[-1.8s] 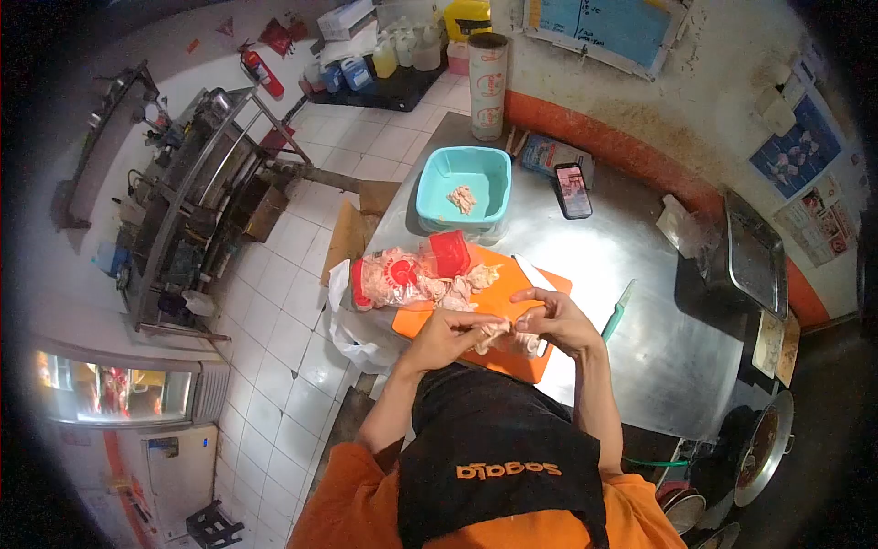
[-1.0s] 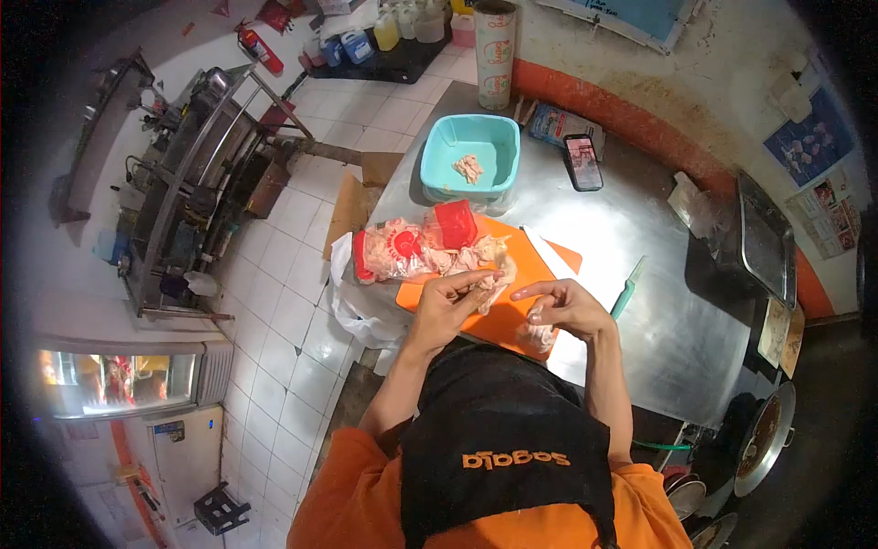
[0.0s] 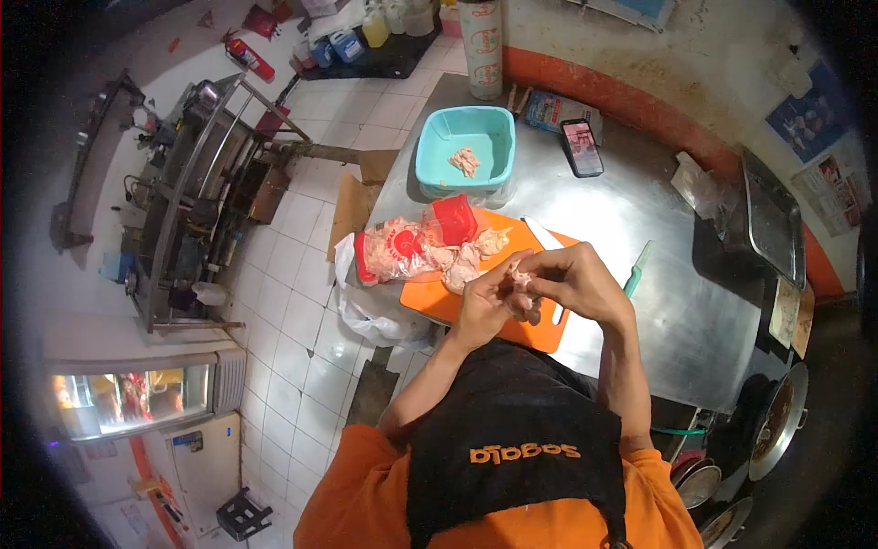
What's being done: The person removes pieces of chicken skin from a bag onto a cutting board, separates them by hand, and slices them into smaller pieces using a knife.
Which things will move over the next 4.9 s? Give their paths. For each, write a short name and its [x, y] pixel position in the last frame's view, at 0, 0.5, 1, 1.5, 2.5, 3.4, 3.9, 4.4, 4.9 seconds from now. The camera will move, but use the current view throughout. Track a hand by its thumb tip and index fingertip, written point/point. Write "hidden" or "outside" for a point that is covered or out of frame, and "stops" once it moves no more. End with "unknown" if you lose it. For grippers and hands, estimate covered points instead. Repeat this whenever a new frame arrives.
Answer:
large knife with pale handle: [546, 240] [546, 240] [589, 284] [578, 304] [571, 270] [558, 283] [545, 267] [548, 266] [538, 272]
pink chicken skin: [521, 291] [514, 288] [544, 278] [533, 278] [539, 274] [535, 277] [537, 275] [529, 280] [530, 277]
left hand: [519, 282]/[529, 257] [522, 284]/[524, 272] [544, 281]/[543, 255] [535, 280]/[528, 266] [539, 276]/[537, 267] [527, 291]/[527, 279] [530, 286]/[527, 276] [519, 298]/[515, 273] [518, 296]/[516, 280]
right hand: [529, 283]/[523, 272] [591, 314]/[595, 286] [595, 321]/[604, 306] [587, 359]/[590, 324] [572, 360]/[574, 320] [570, 371]/[564, 331] [563, 354]/[559, 313] [572, 358]/[565, 317] [573, 371]/[563, 330]

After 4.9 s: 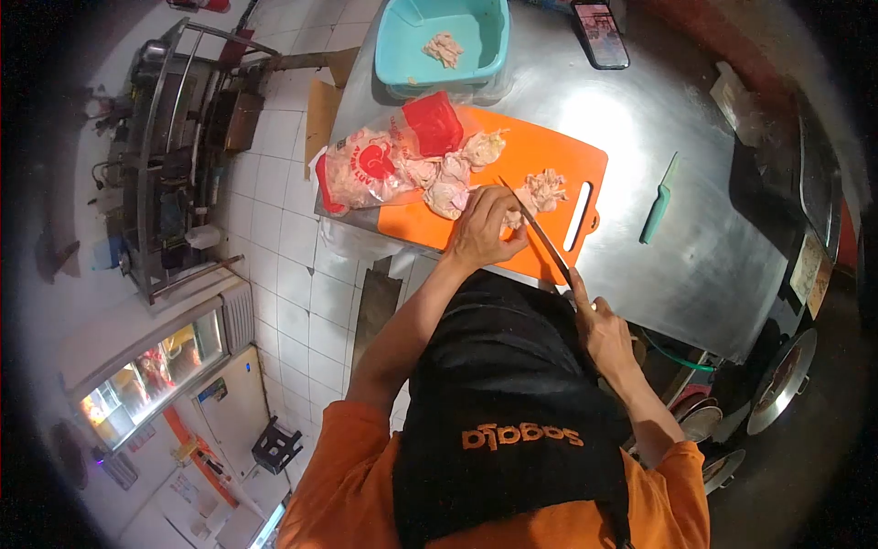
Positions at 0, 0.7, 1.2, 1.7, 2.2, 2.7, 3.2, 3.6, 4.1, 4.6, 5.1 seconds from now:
large knife with pale handle: [543, 240] [546, 238] [551, 236] [555, 235] [553, 241] [540, 249] [523, 229] [522, 219] [610, 235] [655, 261] [671, 263]
pink chicken skin: [535, 196] [538, 197] [534, 205] [530, 208] [535, 211] [533, 207] [530, 200] [529, 206] [538, 207] [561, 207] [410, 62]
left hand: [520, 220]/[517, 202] [523, 220]/[524, 209] [512, 228]/[505, 213] [506, 212]/[500, 204] [515, 223]/[506, 203] [513, 225]/[509, 212] [509, 219]/[508, 210] [501, 222]/[492, 201] [518, 220]/[516, 181] [554, 196]/[548, 180] [372, 21]/[391, 29]
right hand: [585, 312]/[575, 266] [573, 304]/[568, 260] [583, 311]/[582, 265] [586, 313]/[585, 267] [589, 314]/[585, 270] [582, 315]/[569, 273] [562, 295]/[553, 249] [555, 275]/[549, 231] [620, 306]/[634, 262] [646, 323]/[671, 290] [658, 322]/[684, 292]

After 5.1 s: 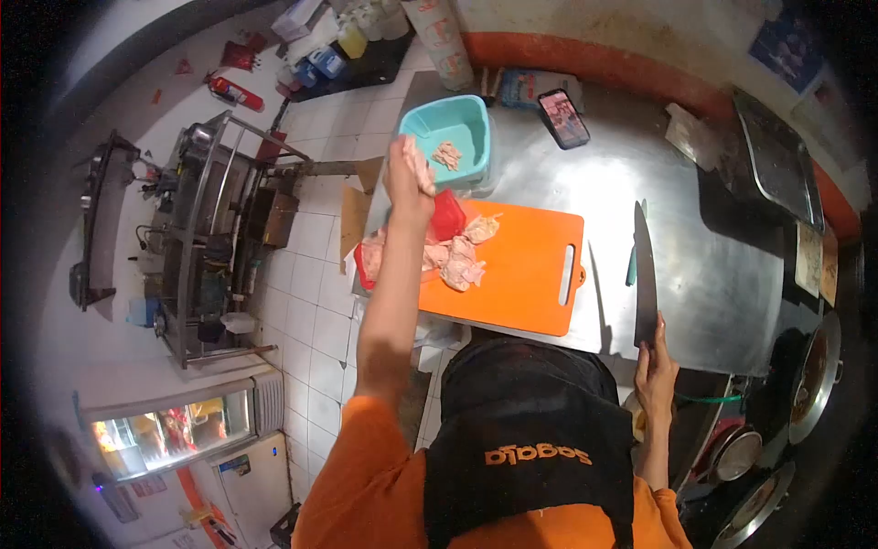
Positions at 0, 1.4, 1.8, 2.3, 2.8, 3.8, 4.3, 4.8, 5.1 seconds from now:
large knife with pale handle: [645, 285] [576, 264] [578, 270] [562, 247] [571, 259] stops
pink chicken skin: [418, 165] [448, 152] stops
yellowish chicken skin: [480, 229] [480, 229] [486, 227] [478, 241] [537, 270] [513, 272] [504, 266] [516, 262] [546, 257]
pale chicken skin piece: [461, 272] [461, 272] [461, 272] [461, 272] [461, 272] [478, 264] [491, 262] [477, 263] [460, 268]
left hand: [392, 136]/[406, 142] [466, 136]/[462, 135] [487, 229]/[482, 226] [486, 252]/[473, 245] [513, 285]/[512, 269] [467, 248]/[473, 246] [490, 263]/[494, 257] [453, 241]/[465, 240] [420, 232]/[430, 227]
right hand: [649, 341]/[663, 306] [612, 316]/[605, 285] [609, 316]/[604, 291] [584, 291]/[585, 259] [548, 251]/[545, 258] [502, 273]/[507, 244] [511, 263]/[514, 242] [505, 264]/[510, 260] [534, 251]/[535, 253]

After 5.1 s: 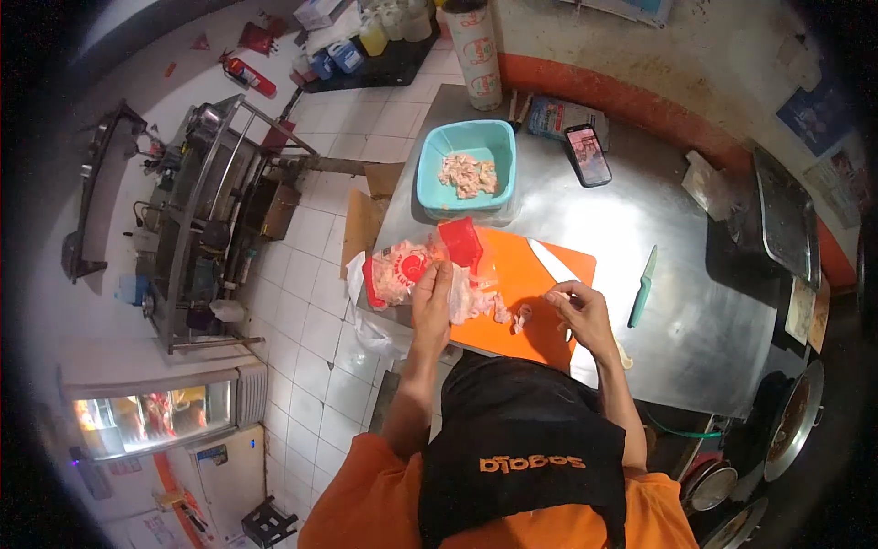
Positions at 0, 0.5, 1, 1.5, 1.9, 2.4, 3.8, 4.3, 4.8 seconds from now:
yellowish chicken skin: [560, 298] [524, 312] [573, 307] [606, 290] [578, 290] [562, 288] [555, 309] [547, 321] hidden
pale chicken skin piece: [477, 302] [501, 302] [535, 318] hidden hidden hidden hidden hidden hidden
left hand: [441, 261]/[451, 257] [502, 296]/[512, 281] [527, 323]/[526, 303] [545, 306]/[554, 295] [530, 289]/[530, 283] [548, 293]/[541, 288] [515, 292]/[520, 286] [541, 324]/[543, 321] [507, 314]/[500, 300]
right hand: [550, 292]/[549, 293] [513, 295]/[502, 282] [582, 307]/[574, 291] [601, 304]/[597, 286] [601, 297]/[591, 278] [558, 298]/[556, 279] [564, 296]/[558, 296] [544, 312]/[547, 311] [518, 324]/[521, 312]

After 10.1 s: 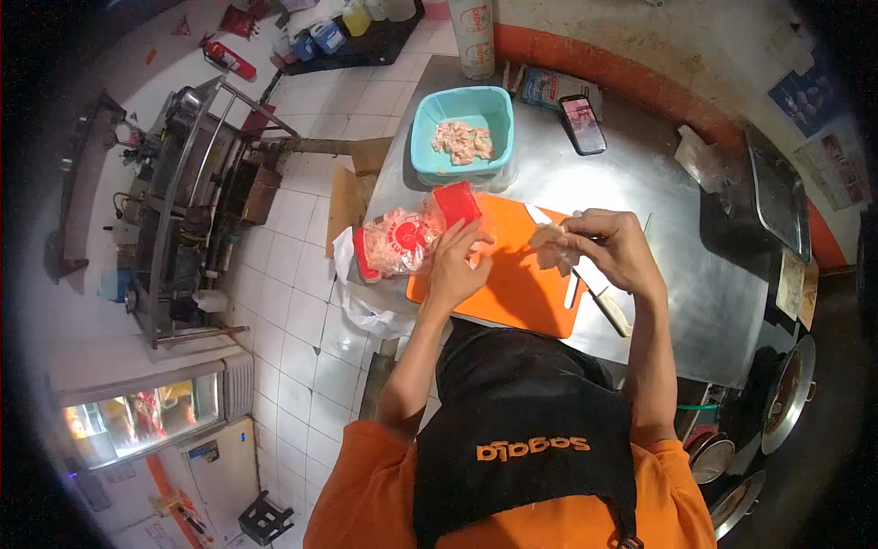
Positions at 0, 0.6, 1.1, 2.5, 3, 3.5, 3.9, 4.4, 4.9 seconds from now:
large knife with pale handle: [587, 273] [587, 273] [590, 265] [563, 280] [565, 259] [555, 285] [543, 257] [580, 254] [582, 262]
yellowish chicken skin: [554, 247] [512, 262] [551, 256] [548, 263] [543, 265] [546, 260] stops
left hand: [489, 251]/[487, 229] [524, 270]/[516, 256] [553, 267]/[553, 239] [551, 264]/[550, 253] [547, 272]/[545, 252] [554, 274]/[559, 254] [543, 271]/[545, 258] stops
right hand: [567, 232]/[561, 229] [602, 274]/[605, 252] [614, 309]/[619, 293] [591, 336]/[584, 296] [593, 314]/[586, 272] [584, 344]/[581, 311] [568, 320]/[564, 275] [598, 298]/[597, 261] [816, 412]/[827, 410]

